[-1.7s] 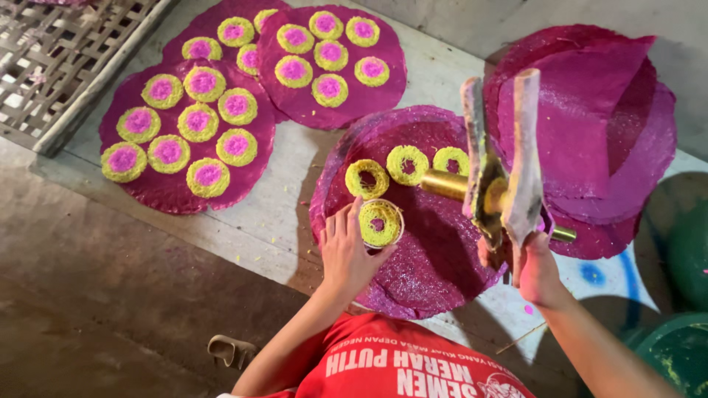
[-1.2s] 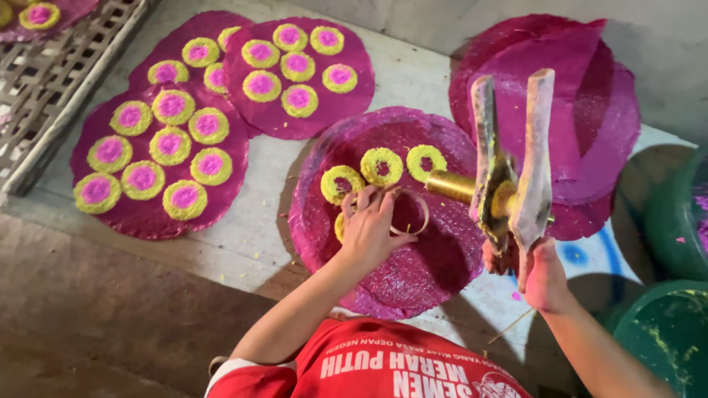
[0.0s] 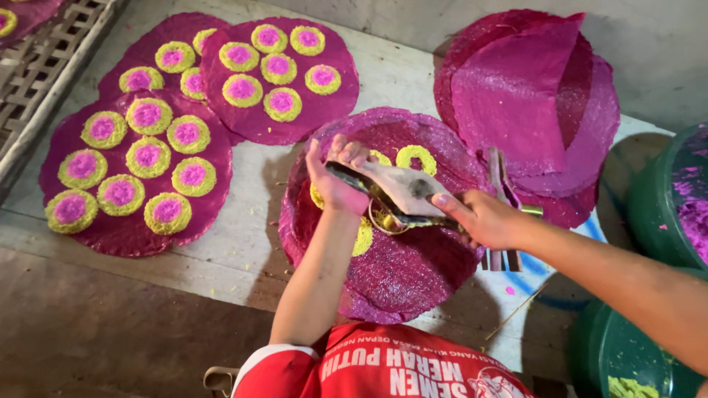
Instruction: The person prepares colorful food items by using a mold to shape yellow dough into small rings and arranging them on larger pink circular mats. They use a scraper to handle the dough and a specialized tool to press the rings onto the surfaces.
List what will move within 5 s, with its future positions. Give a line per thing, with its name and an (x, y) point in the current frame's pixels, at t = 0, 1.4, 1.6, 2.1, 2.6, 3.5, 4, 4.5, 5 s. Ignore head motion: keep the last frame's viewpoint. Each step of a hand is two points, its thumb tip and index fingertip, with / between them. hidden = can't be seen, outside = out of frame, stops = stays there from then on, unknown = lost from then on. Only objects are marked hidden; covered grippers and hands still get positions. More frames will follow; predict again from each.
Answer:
wooden dough press with brass tube and yellow residue: (407, 196) (427, 171) (427, 163) (473, 176) (520, 203) (378, 341) (539, 353) outside (615, 312)
white ring mold: (389, 214) (389, 214) (389, 214) (391, 216) (394, 254) (423, 266) stops
left hand: (313, 140)/(335, 155) (359, 145)/(391, 165) (370, 157)/(382, 163) (403, 242)/(370, 185) (407, 283)/(384, 213) (345, 324)/(354, 313) (468, 348)/(486, 348) (603, 392)/(603, 386) (588, 350)/(588, 344)
right hand: (440, 199)/(463, 233) (458, 179)/(453, 181) (463, 174)/(461, 188) (515, 198)/(486, 217) (552, 255)/(516, 259) unknown

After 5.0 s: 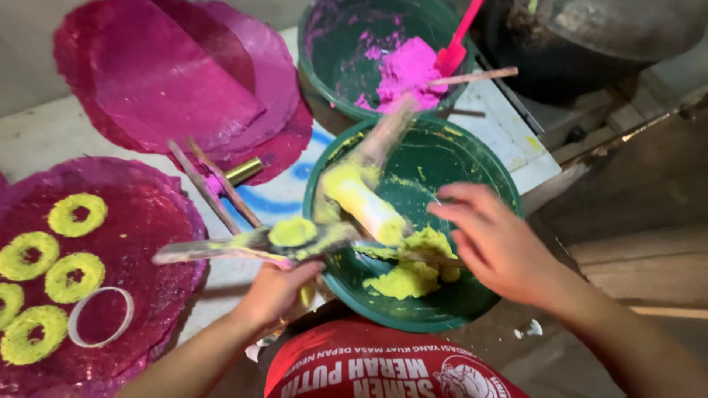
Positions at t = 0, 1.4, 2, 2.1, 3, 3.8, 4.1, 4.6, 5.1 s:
wooden dough press with brass tube and yellow residue: (321, 221) (300, 197) (326, 200) (346, 221) (267, 235) outside outside outside (173, 239)
flat wooden scraper with yellow dough: (412, 255) (414, 279) (459, 248) (427, 246) (220, 360) outside outside (9, 366) (428, 298)
left hand: (317, 272)/(320, 265) (329, 231)/(315, 216) (333, 212)/(314, 178) (341, 224)/(330, 181) (292, 272)/(270, 219) (14, 354)/outside outside (38, 283)/outside (178, 296)/(188, 265)
right hand: (453, 251)/(440, 227) (472, 292)/(426, 276) (508, 240)/(484, 240) (481, 236)/(461, 246) (342, 265)/(312, 244) (122, 329)/(32, 325) (110, 367)/(65, 344) (186, 319)/(170, 289) (477, 304)/(490, 286)

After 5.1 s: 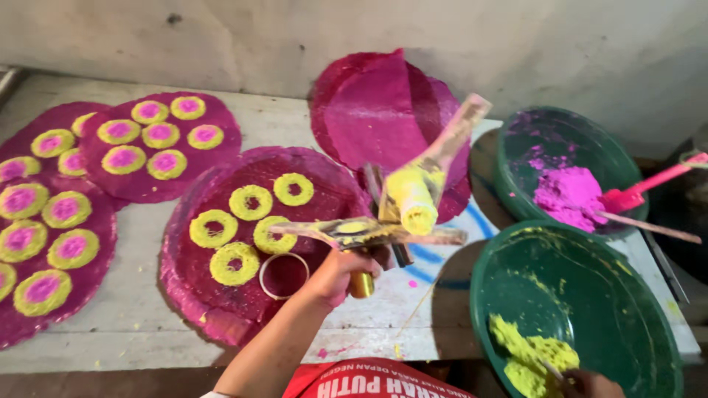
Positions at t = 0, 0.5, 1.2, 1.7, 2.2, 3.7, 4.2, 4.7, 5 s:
wooden dough press with brass tube and yellow residue: (385, 221) (475, 285) (313, 293) (347, 191) (277, 244) (262, 224) (266, 201) (277, 213) (294, 227)
white ring mold: (284, 276) (284, 276) (284, 276) (260, 263) (266, 269) stops
flat wooden scraper with yellow dough: (542, 363) hidden hidden hidden hidden hidden hidden (501, 347) (501, 347)
left hand: (373, 265)/(383, 245) (428, 337)/(450, 314) (308, 318)/(313, 291) (238, 300)/(237, 279) (121, 228)/(176, 185) (147, 212)/(174, 215) (166, 173)/(182, 172) (196, 169)/(215, 188) (235, 201)/(240, 198)
right hand: (571, 392)/(584, 381) (561, 277)/(529, 198) (338, 318)/(317, 267) (387, 216)/(348, 239) (336, 225)/(336, 265) (302, 209)/(339, 240) (313, 194)/(339, 223) (307, 211)/(334, 233) (332, 228)/(352, 254)

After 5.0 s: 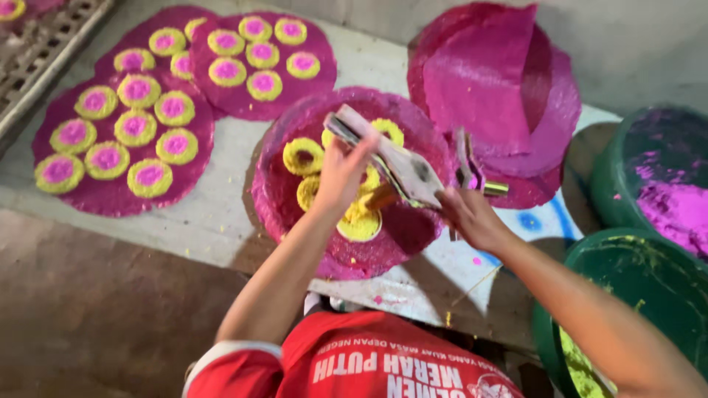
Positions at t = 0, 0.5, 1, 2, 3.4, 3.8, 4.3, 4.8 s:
wooden dough press with brass tube and yellow residue: (407, 177) (386, 211) (353, 304) (362, 219) (353, 211) (340, 156) (364, 192) (358, 195)
thin bamboo skewer: (476, 285) (476, 285) (476, 285) (476, 285) (476, 285) (476, 285) (476, 285) (501, 272)
left hand: (362, 136)/(361, 134) (375, 241)/(383, 224) (317, 295)/(345, 292) (323, 243)/(340, 241) (324, 236)/(333, 242) (340, 186)/(352, 161) (358, 189)/(372, 133) (353, 186)/(366, 149)
right hand: (445, 189)/(453, 220) (429, 255)/(443, 236) (394, 319)/(406, 302) (425, 205)/(422, 195) (452, 228)/(416, 207) (481, 250)/(472, 225) (540, 375)/(549, 368) (526, 301)/(539, 289)

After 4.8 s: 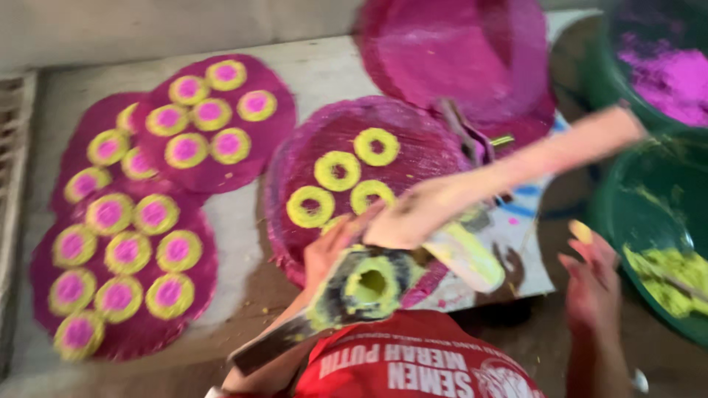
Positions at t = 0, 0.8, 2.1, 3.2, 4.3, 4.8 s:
wooden dough press with brass tube and yellow residue: (385, 260) (403, 259) (399, 267) stops
thin bamboo skewer: (550, 235) (580, 210) (445, 287) (443, 291) stops
left hand: (374, 250)/(372, 209) (396, 256)/(380, 221) (397, 262)/(381, 241) (392, 261)/(372, 236) stops
right hand: (574, 261)/(582, 243) (572, 221)/(587, 209) (466, 301)/(460, 304) (459, 297)/(453, 301) stops

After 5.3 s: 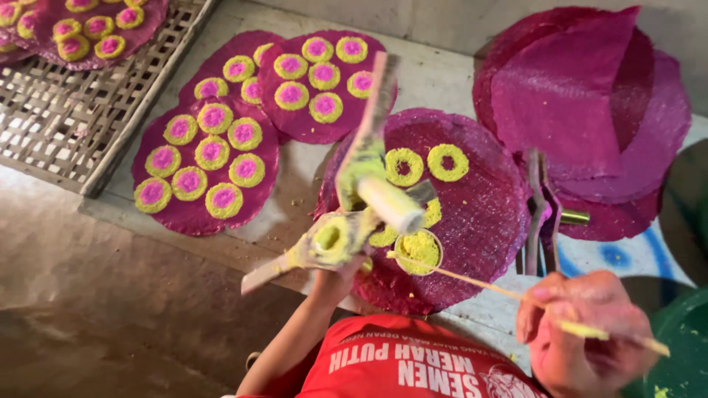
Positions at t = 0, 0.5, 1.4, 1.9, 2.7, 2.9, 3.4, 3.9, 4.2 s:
wooden dough press with brass tube and yellow residue: (348, 216) (368, 215) (383, 248) (385, 249) (272, 221) (265, 223) (239, 231) (262, 207) (276, 204)
white ring mold: (418, 252) (418, 252) (418, 252) (418, 252) (418, 252) (418, 252) (466, 230) (475, 220) (475, 220)
thin bamboo skewer: (520, 297) (522, 269) (409, 297) (403, 292) (521, 303) (521, 303) hidden hidden hidden
solid round piece of yellow dough: (418, 252) (418, 252) (418, 252) (418, 252) (418, 252) (418, 252) (418, 252) (403, 254) (493, 276)
left hand: (374, 245)/(366, 218) (395, 258)/(393, 240) (383, 243)/(372, 207) (382, 245)/(373, 209) (303, 234)/(277, 210) (303, 236)/(275, 213) (274, 242)/(244, 223) (296, 221)/(273, 199) (304, 217)/(284, 196)
right hand: (550, 314)/(556, 305) (549, 277)/(553, 276) (423, 317)/(415, 312) (413, 307)/(405, 303) (554, 294)/(564, 259) (426, 287)/(464, 239) (450, 252)/(498, 213) (407, 273)/(419, 251) (502, 292)/(531, 269)

